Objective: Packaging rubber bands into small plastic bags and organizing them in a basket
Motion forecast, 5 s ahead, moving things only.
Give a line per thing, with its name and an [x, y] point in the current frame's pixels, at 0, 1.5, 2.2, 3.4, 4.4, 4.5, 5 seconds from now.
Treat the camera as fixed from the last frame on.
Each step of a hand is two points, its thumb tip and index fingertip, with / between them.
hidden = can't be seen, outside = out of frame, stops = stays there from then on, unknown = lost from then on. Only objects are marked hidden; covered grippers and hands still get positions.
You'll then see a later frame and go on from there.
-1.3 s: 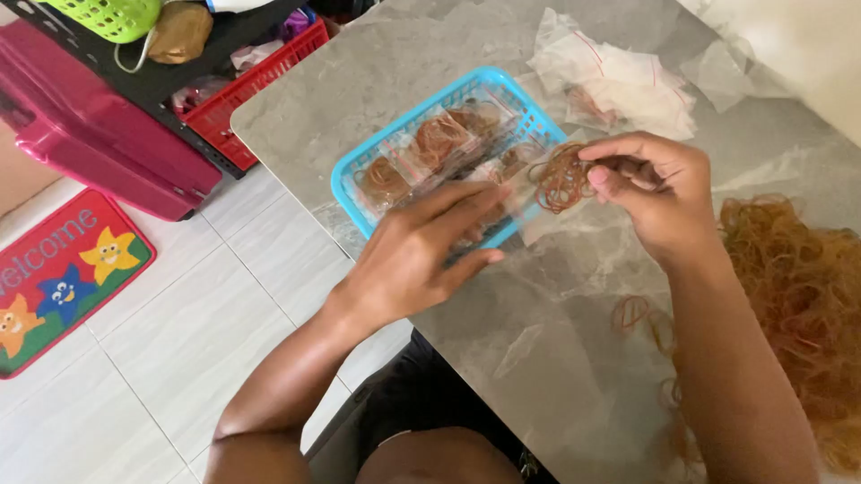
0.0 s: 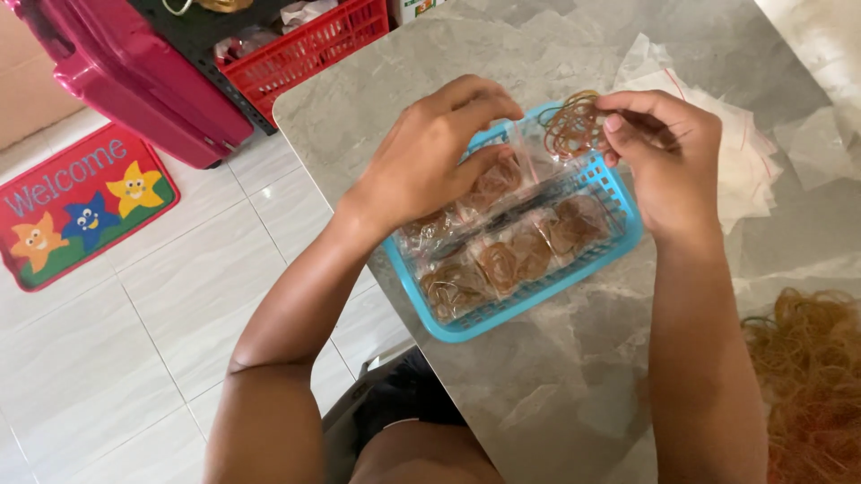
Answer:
small clear bag filled with rubber bands: [568, 130] hidden hidden [508, 107] [531, 279] stops
left hand: [507, 147]/[517, 116] [482, 259]/[490, 155] [512, 250]/[534, 142] [503, 246]/[521, 154] [466, 217]/[490, 119] [457, 203]/[463, 124] [601, 451]/[610, 419]
right hand: [601, 118]/[598, 104] [502, 175]/[483, 140] [553, 165]/[543, 107] [510, 194]/[516, 145] [521, 185]/[518, 141] [534, 180]/[531, 135] [641, 207]/[653, 173]

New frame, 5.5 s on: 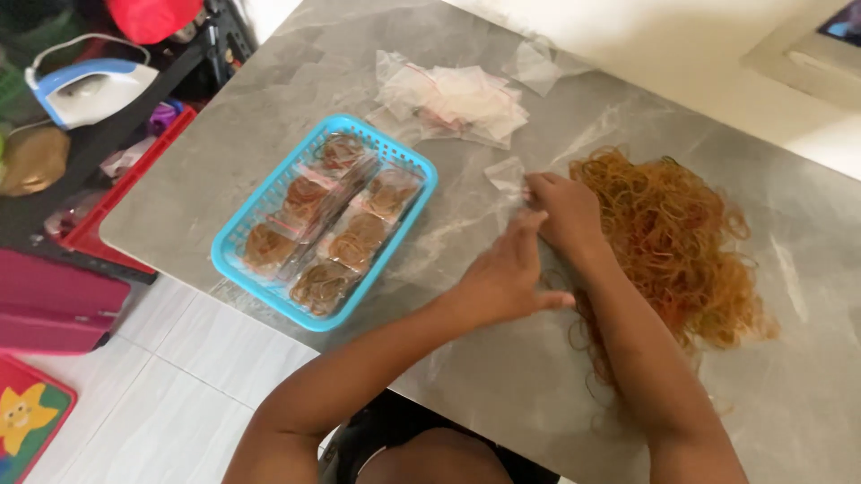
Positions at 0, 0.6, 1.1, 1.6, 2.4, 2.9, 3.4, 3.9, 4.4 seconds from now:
small clear zip bag: [507, 176] [560, 205] [575, 201] [581, 198] [609, 220] [622, 232] [612, 245] [602, 254] [591, 254]
left hand: [576, 301]/[545, 213] [538, 189]/[537, 183] [543, 182]/[550, 168] [554, 179]/[559, 171] [602, 218]/[593, 211] [607, 235]/[611, 228] [609, 240]/[600, 229] [602, 282]/[639, 223] [605, 266]/[625, 242]
right hand: [531, 205]/[526, 188] [585, 204]/[571, 204] [610, 223]/[613, 195] [594, 221]/[603, 209] [602, 227]/[620, 210] [621, 228]/[626, 228] [620, 242]/[621, 245] [616, 268]/[605, 266] [608, 272]/[595, 267]

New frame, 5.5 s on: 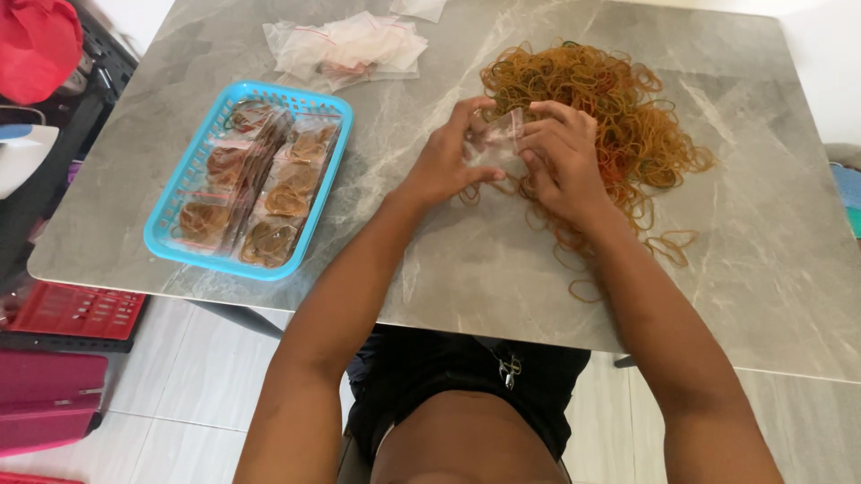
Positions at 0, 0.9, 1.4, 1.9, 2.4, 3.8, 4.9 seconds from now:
left hand: [504, 179]/[488, 105] [516, 164]/[505, 106] [507, 158]/[504, 111] [510, 152]/[504, 111] [505, 147]/[498, 100] [516, 164]/[508, 108] [511, 153]/[503, 105]
right hand: [523, 148]/[521, 153] [503, 164]/[511, 155] [494, 176]/[498, 155] [510, 162]/[504, 133] [501, 185]/[509, 173] [523, 130]/[527, 130] [533, 201]/[538, 185]

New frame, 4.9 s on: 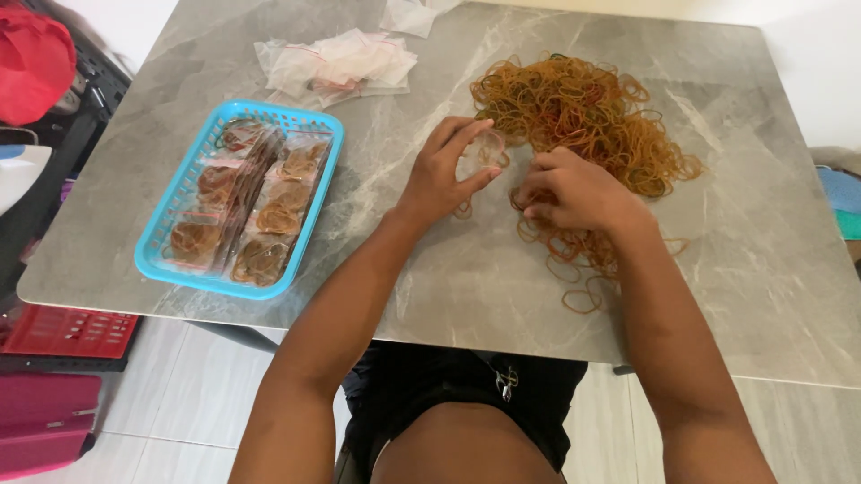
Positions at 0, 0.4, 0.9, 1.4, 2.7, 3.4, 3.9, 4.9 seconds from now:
orange rubber band: hidden [522, 198] [525, 193] [539, 150] [502, 163] hidden hidden hidden
left hand: [500, 167]/[491, 121] [498, 168]/[491, 121] [500, 170]/[493, 120] [504, 176]/[500, 127] [511, 180]/[507, 129] stops
right hand: [524, 214]/[529, 198] [527, 209]/[539, 203] [537, 185]/[535, 176] [547, 137]/[537, 142] [506, 164]/[505, 162] [493, 182]/[496, 166] [496, 177]/[500, 161] [480, 192]/[489, 165]

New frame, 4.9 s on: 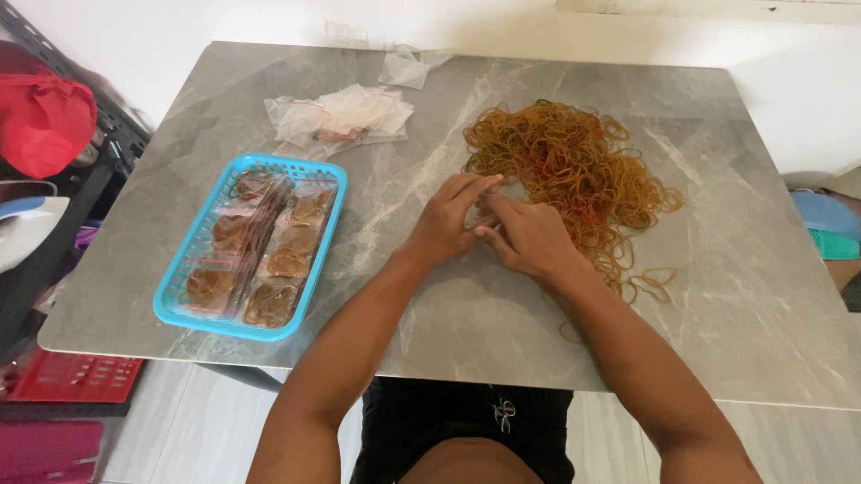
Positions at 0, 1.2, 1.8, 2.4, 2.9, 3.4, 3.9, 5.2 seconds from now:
orange rubber band: hidden hidden hidden hidden hidden hidden [516, 213] [496, 207]
left hand: [506, 222]/[498, 177] [504, 226]/[500, 178] [512, 232]/[499, 185] [508, 225]/[500, 180] [496, 214]/[482, 165] [499, 215]/[484, 166] [499, 215]/[483, 166] [501, 221]/[478, 163]
right hand: [477, 231]/[484, 205] [484, 225]/[495, 182] [480, 234]/[491, 179] [487, 229]/[498, 179] [516, 209]/[519, 188] [514, 223]/[518, 214] [517, 215]/[519, 210] [498, 205]/[501, 203]

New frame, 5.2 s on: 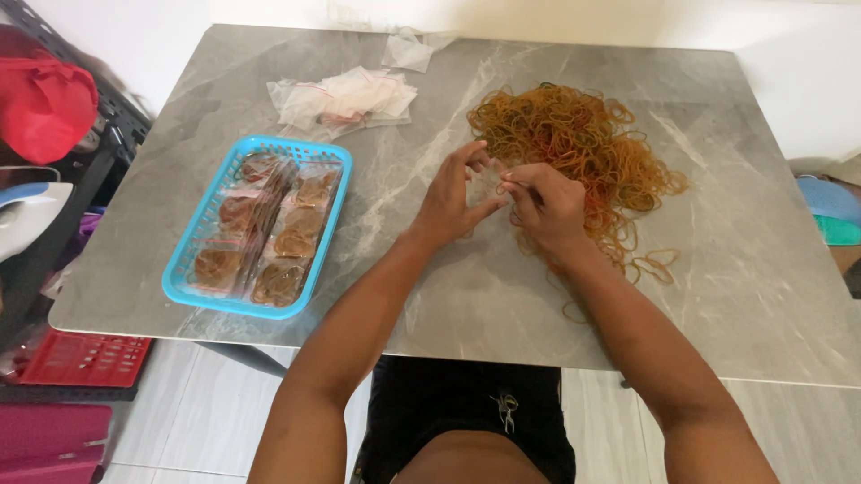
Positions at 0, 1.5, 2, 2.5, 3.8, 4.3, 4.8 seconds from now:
tan rubber band: hidden hidden hidden [531, 174] [494, 188] [489, 194] [489, 178]
left hand: [506, 199]/[483, 140] [506, 203]/[487, 147] [500, 186]/[491, 146] [501, 189]/[492, 153] [509, 203]/[492, 147] [508, 200]/[492, 147] [494, 186]/[468, 136]
right hand: [503, 182]/[507, 180] [485, 205]/[486, 182] [529, 185]/[536, 176] [530, 173]/[531, 167] [501, 184]/[502, 181] [493, 203]/[490, 188] [515, 207]/[520, 187]

